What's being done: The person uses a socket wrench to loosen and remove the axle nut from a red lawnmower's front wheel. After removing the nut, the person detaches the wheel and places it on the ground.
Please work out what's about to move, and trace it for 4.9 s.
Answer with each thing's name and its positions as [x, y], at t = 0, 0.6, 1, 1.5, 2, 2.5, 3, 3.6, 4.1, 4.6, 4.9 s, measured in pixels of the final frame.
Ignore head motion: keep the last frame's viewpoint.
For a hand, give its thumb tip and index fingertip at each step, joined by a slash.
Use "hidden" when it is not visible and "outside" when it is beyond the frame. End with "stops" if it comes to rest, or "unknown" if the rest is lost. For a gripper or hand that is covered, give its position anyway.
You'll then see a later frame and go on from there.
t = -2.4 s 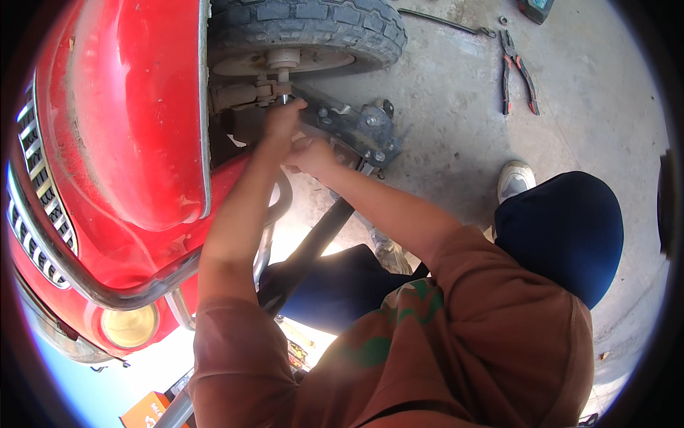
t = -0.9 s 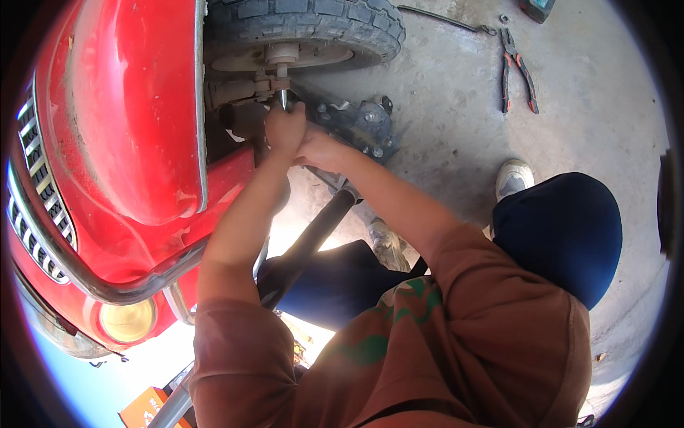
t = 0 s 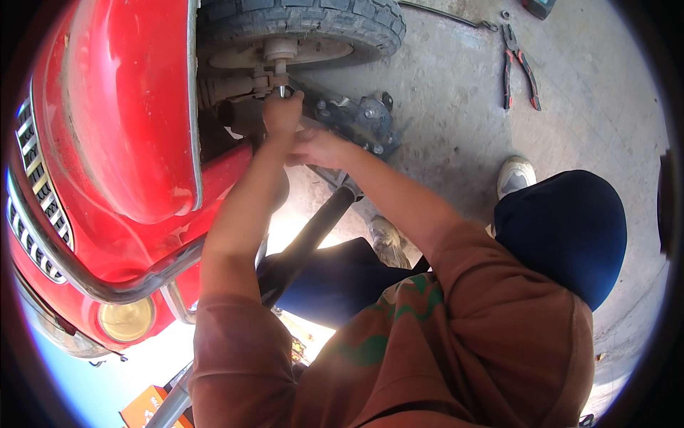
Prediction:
wheel with black treaded tire: [295, 30] [295, 30] [295, 30] [295, 30] [295, 30] [295, 30] [295, 30] [295, 30] [295, 30] [310, 35] [311, 36]
silver socket wrench bar: [283, 94] [283, 91] [282, 94] [283, 93] [283, 96] [282, 97] [283, 114] [283, 103] [287, 96] stops
left hand: [301, 91]/[290, 98] [303, 93]/[290, 100] [302, 93]/[292, 97] [302, 97]/[293, 103] [302, 98]/[292, 107] [298, 99]/[291, 110] [300, 102]/[287, 113] [299, 112]/[287, 120] [298, 107]/[292, 109] stops
right hand: [286, 147]/[279, 148] [283, 145]/[277, 142] [281, 152]/[286, 152] [274, 144]/[274, 149] [287, 145]/[281, 148] [286, 148]/[282, 151] [282, 154]/[282, 152] [291, 93]/[288, 93] [330, 96]/[331, 87] [343, 34]/outside [340, 28]/outside

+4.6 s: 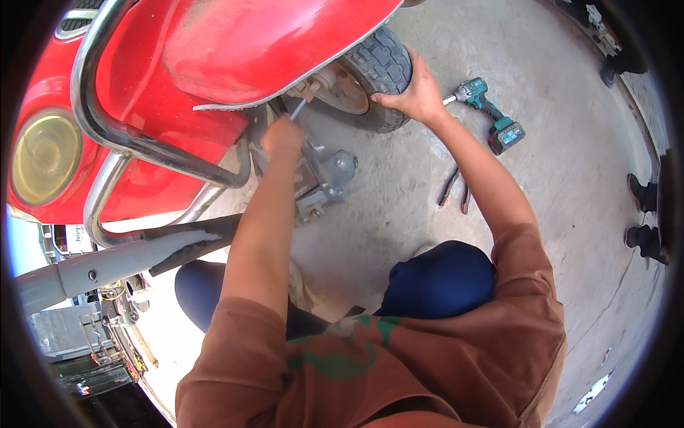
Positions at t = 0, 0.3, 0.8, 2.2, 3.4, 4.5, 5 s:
silver socket wrench bar: [297, 110] [298, 112] [291, 122] [309, 98] [297, 110] [295, 113] [292, 115]
left hand: [294, 127]/[289, 123] [299, 128]/[288, 124] [283, 248]/[283, 244] [296, 111]/[298, 123] [300, 121]/[292, 115] [295, 124]/[290, 121] [290, 126]/[283, 129]
right hand: [378, 95]/[407, 46] [380, 90]/[407, 43] [388, 114]/[413, 115] [306, 93]/[304, 106] [298, 103]/[293, 109] [297, 99]/[291, 100] [291, 100]/[284, 107]

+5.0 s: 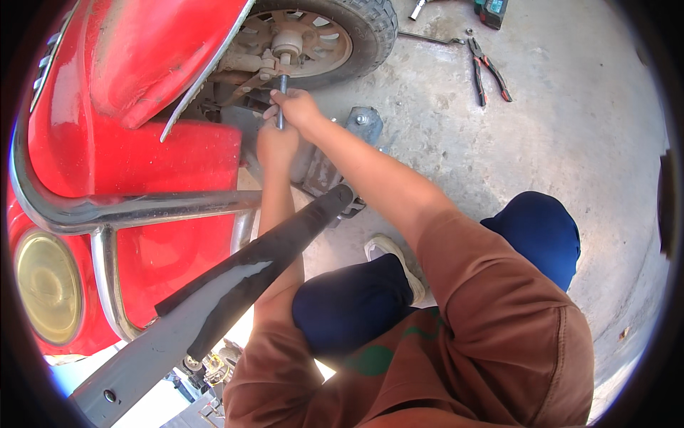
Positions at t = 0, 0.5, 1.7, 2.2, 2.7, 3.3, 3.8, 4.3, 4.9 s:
silver socket wrench bar: [281, 103] [284, 83] [284, 99] [285, 83] [283, 114] [283, 108] [284, 108] [285, 83] [286, 87]
left hand: [287, 117]/[283, 125] [274, 118]/[281, 124] [272, 134]/[267, 140] [267, 120]/[271, 127] [277, 130]/[281, 131] [280, 127]/[278, 135] [268, 129]/[290, 131] [272, 125]/[290, 140] [276, 126]/[287, 134]
right hand: [271, 92]/[269, 102] [276, 78]/[272, 96] [272, 101]/[270, 126] [275, 78]/[275, 97] [273, 83]/[284, 90] [274, 86]/[282, 94] [273, 90]/[274, 103] stops

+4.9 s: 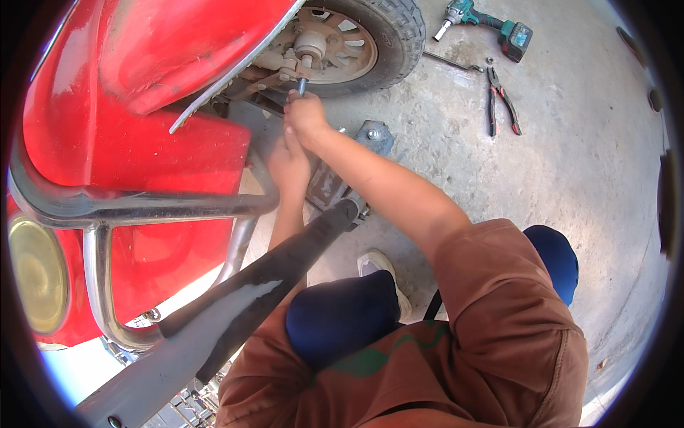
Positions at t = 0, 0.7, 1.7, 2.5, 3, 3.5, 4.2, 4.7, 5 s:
silver socket wrench bar: [301, 90] [302, 87] [297, 98] [297, 101] [300, 100] [297, 108] [297, 102] stops
left hand: [287, 129]/[295, 139] [287, 128]/[299, 145] [296, 110]/[294, 113] [295, 114]/[293, 122] [297, 111]/[296, 125] [299, 122]/[290, 132] [298, 120]/[293, 130] [296, 105]/[302, 118] [299, 115]/[294, 125]
right hand: [290, 90]/[288, 101] [289, 86]/[287, 102] [350, 18]/outside [347, 1]/outside [300, 86]/[293, 94] [296, 89]/[291, 95] stops

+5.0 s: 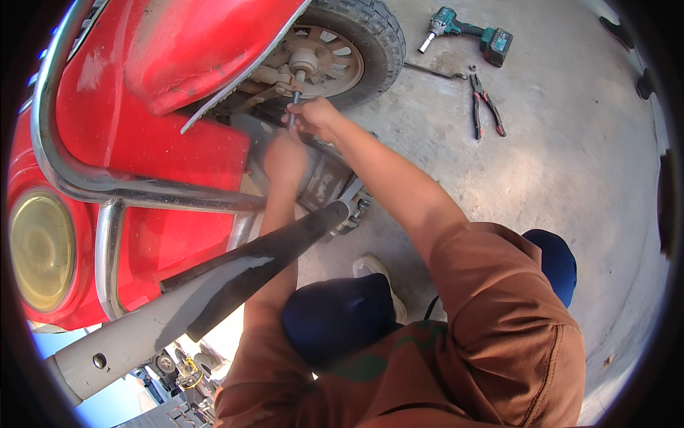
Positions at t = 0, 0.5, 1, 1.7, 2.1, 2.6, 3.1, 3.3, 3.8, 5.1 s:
wheel with black treaded tire: [329, 57] [329, 57] [329, 57] [329, 57] [329, 57] [329, 57] [329, 57] [329, 57] [336, 51] [353, 61]
left hand: [294, 126]/[290, 136] [287, 124]/[296, 140] [290, 125]/[294, 138] [287, 125]/[295, 137] [293, 129]/[289, 142] [289, 131]/[288, 143] [289, 137]/[299, 146] [291, 139]/[300, 147] [290, 142]/[288, 137] [289, 145]/[283, 145]
right hand: [289, 104]/[287, 111] [289, 108]/[289, 116] [287, 109]/[289, 118] [287, 111]/[287, 119] [290, 107]/[284, 112] [290, 104]/[286, 110] [289, 110]/[294, 125] [331, 35]/[349, 34] [344, 24]/outside [400, 70]/[418, 8]

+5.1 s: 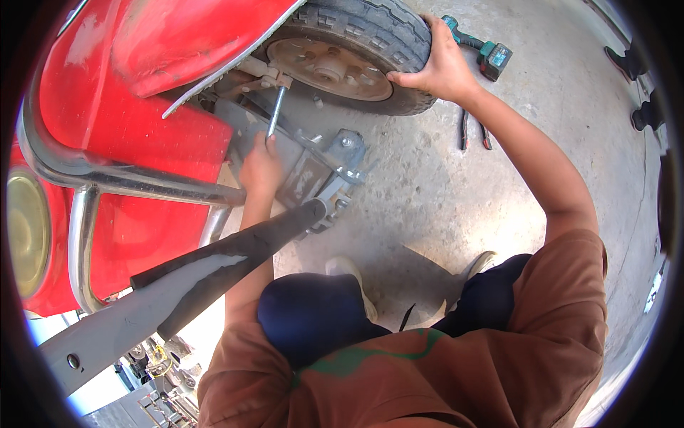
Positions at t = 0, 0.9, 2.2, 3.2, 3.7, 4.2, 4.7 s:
wheel with black treaded tire: [347, 59] [412, 91] [521, 140] [549, 159] stops
small metal axle nut: hidden hidden hidden hidden hidden [328, 125] [347, 109]
left hand: [272, 138]/[265, 137] [275, 125]/[267, 119] [418, 107]/[387, 95] [551, 170]/[546, 164] [420, 171]/[417, 174] [411, 168]/[413, 179] [407, 168]/[410, 179]
right hand: [394, 74]/[422, 14] [475, 140]/[518, 81] [561, 225]/[584, 175] [585, 253]/[587, 258] [340, 128]/[342, 120] [332, 131]/[332, 121] [352, 115]/[353, 103]

